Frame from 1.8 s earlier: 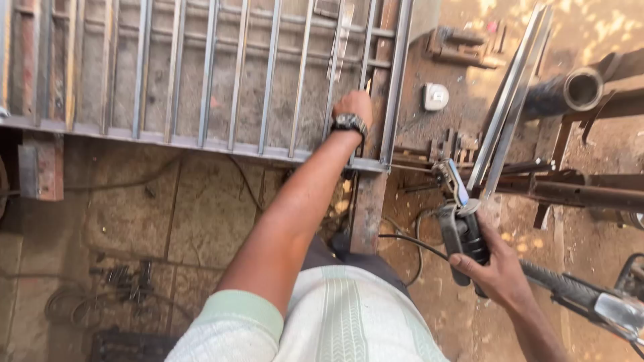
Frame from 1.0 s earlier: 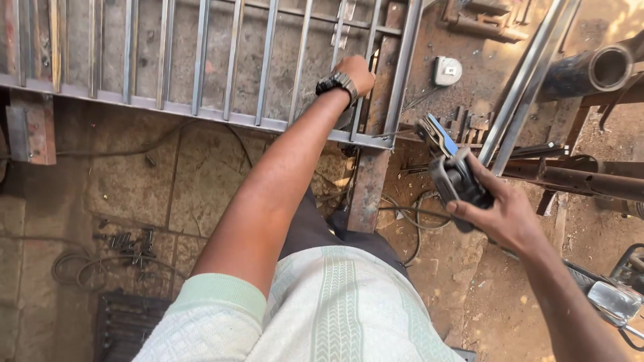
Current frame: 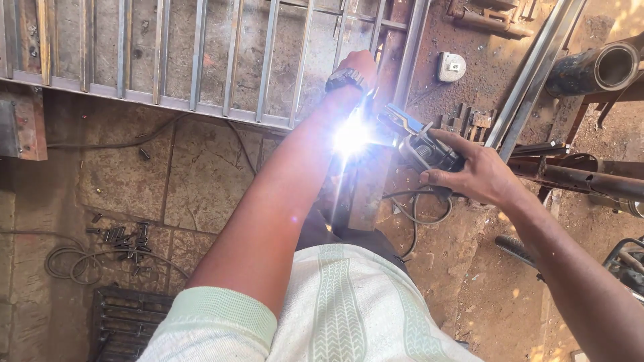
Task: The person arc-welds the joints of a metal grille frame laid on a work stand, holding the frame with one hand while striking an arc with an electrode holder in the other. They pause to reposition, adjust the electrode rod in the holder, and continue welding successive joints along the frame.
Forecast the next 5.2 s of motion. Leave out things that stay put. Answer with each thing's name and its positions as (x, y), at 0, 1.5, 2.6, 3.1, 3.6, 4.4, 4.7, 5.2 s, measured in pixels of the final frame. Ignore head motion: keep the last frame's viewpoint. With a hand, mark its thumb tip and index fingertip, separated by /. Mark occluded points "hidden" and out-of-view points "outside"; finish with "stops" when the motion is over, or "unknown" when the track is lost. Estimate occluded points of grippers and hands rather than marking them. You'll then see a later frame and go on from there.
blue and black electrode holder with rod: (423, 144) (420, 146) (412, 153) (408, 154) (397, 151) (390, 150) (389, 147) (397, 142)
left hand: (368, 69)/(367, 68) (367, 74)/(367, 74) (348, 83)/(344, 79) (342, 83)/(343, 79) (343, 84)/(343, 81) (346, 87)/(346, 80) (345, 81)/(346, 78) (359, 71)/(354, 77)
right hand: (424, 181)/(436, 134) (427, 191)/(435, 136) (412, 196)/(430, 144) (408, 195)/(425, 145) (398, 192)/(412, 141) (392, 195)/(404, 139) (392, 191)/(402, 135) (401, 188)/(409, 133)

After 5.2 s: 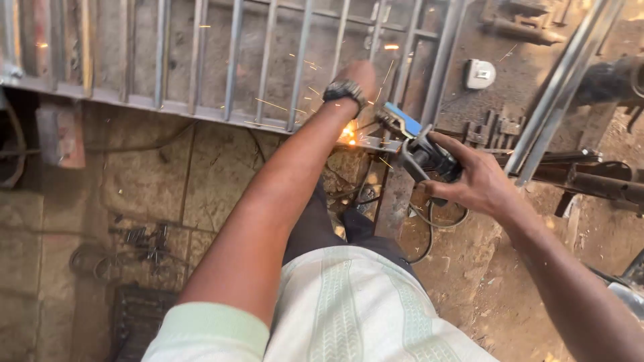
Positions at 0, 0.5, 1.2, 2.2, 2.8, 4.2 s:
blue and black electrode holder with rod: (421, 147) (433, 167) (405, 167) (384, 157) (384, 152) (410, 156)
left hand: (381, 76)/(375, 82) (363, 87)/(364, 82) (340, 94)/(336, 89) (339, 77)/(341, 80) stops
right hand: (424, 193)/(433, 139) (426, 208)/(451, 160) (395, 207)/(422, 161) (380, 199)/(401, 151) (386, 195)/(398, 146) (403, 191)/(427, 149)

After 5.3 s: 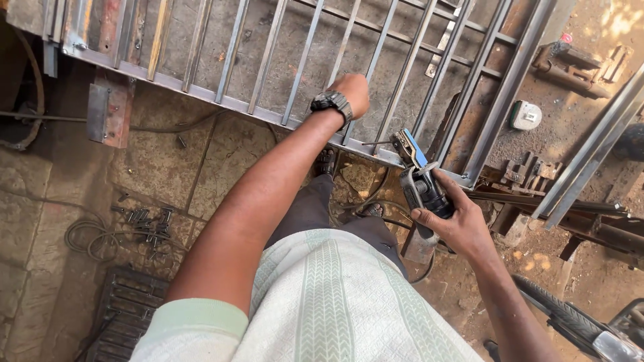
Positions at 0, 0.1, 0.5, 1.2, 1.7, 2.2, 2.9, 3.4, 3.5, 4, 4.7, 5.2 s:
blue and black electrode holder with rod: (421, 179) (419, 178) (407, 171) (402, 168) (398, 169) (398, 168) (399, 165) (396, 169) (395, 168) (442, 199) (375, 178) (362, 162)
left hand: (360, 99)/(358, 97) (359, 99)/(358, 96) (360, 99)/(358, 95) (359, 100)/(358, 96) (360, 99)/(359, 94) (359, 99)/(359, 96) (359, 97)/(356, 96) (358, 98)/(357, 94) (358, 97)/(357, 93) (364, 80)/(349, 85) (327, 70)/(329, 68) (328, 69)/(328, 68)
right hand: (412, 217)/(436, 174) (411, 217)/(434, 173) (402, 212)/(422, 168) (398, 205)/(416, 163) (392, 214)/(412, 163) (400, 207)/(414, 161) (394, 208)/(413, 161) (392, 210)/(410, 163) (392, 210)/(409, 161) (430, 237)/(458, 194) (362, 215)/(390, 166) (349, 203)/(377, 157)

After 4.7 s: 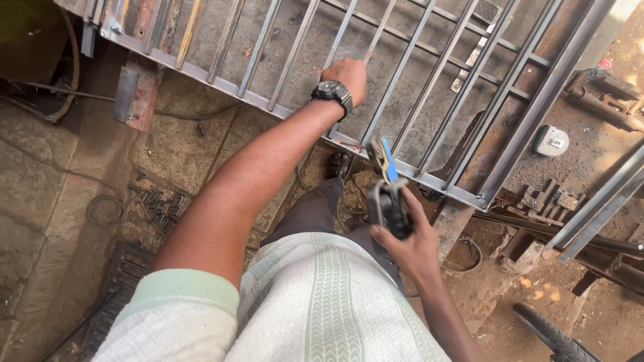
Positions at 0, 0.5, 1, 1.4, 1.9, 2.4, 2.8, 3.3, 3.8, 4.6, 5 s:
blue and black electrode holder with rod: (388, 194) (377, 177) (375, 176) (376, 175) (378, 176) (390, 186) (413, 215) (402, 232) (352, 211) (334, 177) (329, 167)
left hand: (353, 82)/(354, 81) (354, 82)/(354, 81) (355, 83)/(357, 81) (355, 83)/(357, 81) (356, 81)/(357, 82) (355, 88)/(356, 84) (357, 97)/(354, 88) (333, 80)/(320, 74) (330, 85)/(324, 76) stops
right hand: (371, 229)/(404, 184) (360, 216)/(392, 174) (361, 213)/(390, 172) (364, 212)/(391, 174) (368, 209)/(393, 171) (381, 219)/(408, 181) (399, 252)/(431, 216) (378, 264)/(423, 232) (324, 240)/(371, 210) (308, 210)/(355, 178) (311, 205)/(348, 164)

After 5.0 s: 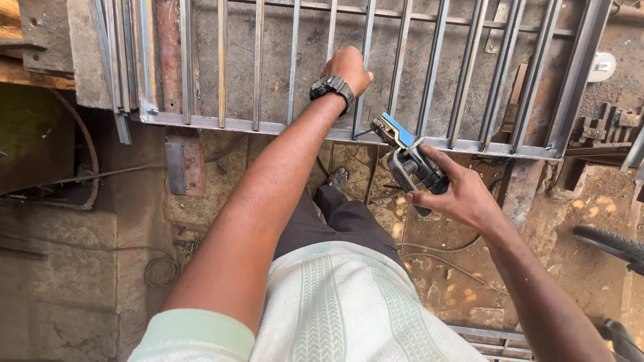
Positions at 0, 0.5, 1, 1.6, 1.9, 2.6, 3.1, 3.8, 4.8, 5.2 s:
blue and black electrode holder with rod: (411, 157) (413, 151) (406, 149) (434, 143) (417, 159) (393, 162) (390, 162) (385, 158) (387, 156) (390, 165)
left hand: (370, 77)/(358, 74) (371, 76)/(361, 70) (372, 79)/(362, 71) (373, 78)/(362, 76) (374, 81)/(363, 77) (338, 86)/(340, 83) (338, 78)/(340, 81) (336, 78)/(339, 81) (344, 83)/(344, 85) (341, 86)/(343, 86)
right hand: (411, 200)/(424, 146) (418, 193)/(426, 140) (417, 196)/(419, 138) (438, 183)/(453, 132) (418, 202)/(435, 150) (391, 204)/(410, 151) (390, 202)/(407, 152) (386, 201)/(400, 146) (393, 193)/(399, 142) (387, 204)/(406, 155)

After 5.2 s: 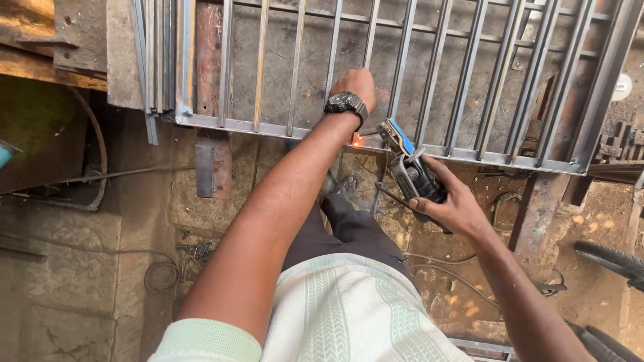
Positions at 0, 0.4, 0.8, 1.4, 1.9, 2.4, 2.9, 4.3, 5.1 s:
blue and black electrode holder with rod: (412, 167) (402, 173) (385, 165) (379, 164) (380, 163) (380, 163) (381, 163) (386, 166) (366, 174)
left hand: (362, 88)/(363, 88) (338, 84)/(324, 83) (334, 97)/(333, 93) (334, 99)/(334, 96) (334, 100)/(333, 94) (332, 95)/(332, 92) (333, 96)/(333, 91) (335, 110)/(324, 102) (306, 100)/(308, 95)
right hand: (410, 206)/(426, 158) (399, 212)/(417, 164) (384, 204)/(400, 156) (378, 203)/(394, 155) (379, 203)/(397, 155) (380, 204)/(396, 155) (384, 201)/(395, 151) (382, 204)/(406, 158) (366, 212)/(384, 162)

